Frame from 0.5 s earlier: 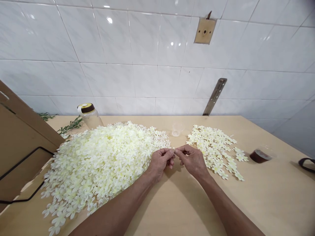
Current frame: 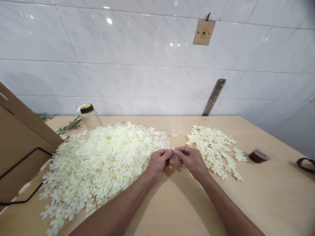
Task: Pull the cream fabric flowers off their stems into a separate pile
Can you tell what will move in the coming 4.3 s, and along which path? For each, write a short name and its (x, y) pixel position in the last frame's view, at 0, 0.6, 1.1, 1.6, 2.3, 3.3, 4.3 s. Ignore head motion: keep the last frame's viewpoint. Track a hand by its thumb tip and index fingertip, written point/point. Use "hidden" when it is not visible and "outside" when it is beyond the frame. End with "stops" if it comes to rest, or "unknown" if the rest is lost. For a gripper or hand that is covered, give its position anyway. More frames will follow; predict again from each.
right hand: (175, 151)/(174, 153) (176, 149)/(176, 156) (176, 150)/(177, 155) (176, 151)/(176, 157) (176, 151)/(176, 159) (183, 144)/(184, 151) (177, 151)/(176, 155)

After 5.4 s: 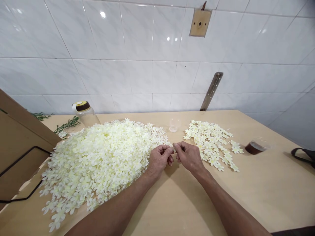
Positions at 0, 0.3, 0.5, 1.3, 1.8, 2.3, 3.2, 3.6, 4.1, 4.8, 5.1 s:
right hand: (175, 144)/(175, 153) (175, 142)/(177, 153) (178, 140)/(178, 149) (172, 147)/(173, 147) (175, 144)/(174, 150) (175, 144)/(175, 152) (180, 139)/(180, 146) (174, 144)/(173, 144) (173, 146)/(172, 149) (174, 144)/(174, 150) (174, 143)/(175, 152)

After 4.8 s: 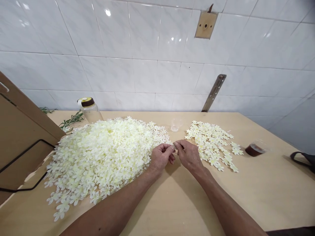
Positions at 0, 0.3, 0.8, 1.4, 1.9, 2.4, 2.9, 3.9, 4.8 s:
right hand: (176, 143)/(175, 149) (176, 142)/(177, 150) (176, 141)/(176, 148) (175, 144)/(177, 151) (175, 144)/(177, 151) (175, 143)/(175, 151) (175, 142)/(176, 152) (184, 137)/(185, 143) (173, 145)/(174, 145)

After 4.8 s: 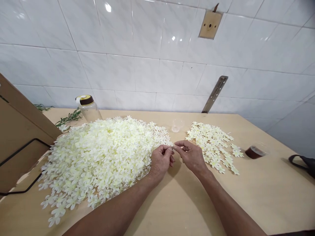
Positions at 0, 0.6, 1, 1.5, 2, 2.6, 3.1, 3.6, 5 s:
right hand: (175, 146)/(175, 147) (177, 146)/(176, 152) (176, 147)/(176, 154) (176, 145)/(175, 150) (176, 148)/(175, 149) (179, 145)/(179, 152) (178, 149)/(179, 153) stops

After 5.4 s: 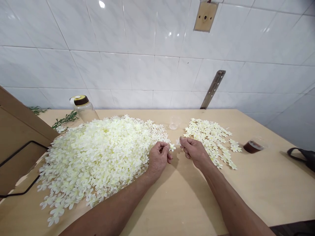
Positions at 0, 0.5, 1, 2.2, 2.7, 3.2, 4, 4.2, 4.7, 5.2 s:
right hand: (181, 138)/(182, 146) (176, 139)/(178, 145) (170, 146)/(174, 151) (173, 147)/(176, 154) (177, 144)/(180, 150) (178, 139)/(175, 142) (176, 142)/(180, 151) (175, 144)/(180, 153) stops

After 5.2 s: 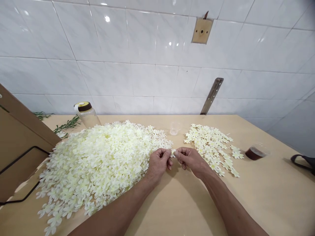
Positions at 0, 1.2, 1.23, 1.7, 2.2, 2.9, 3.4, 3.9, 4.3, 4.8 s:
right hand: (174, 153)/(179, 160) (176, 153)/(176, 157) (175, 154)/(175, 158) (172, 154)/(174, 159) (173, 154)/(178, 161) (178, 148)/(178, 151) (172, 153)/(173, 159) (173, 152)/(177, 161) (178, 151)/(180, 157) (181, 147)/(186, 157)

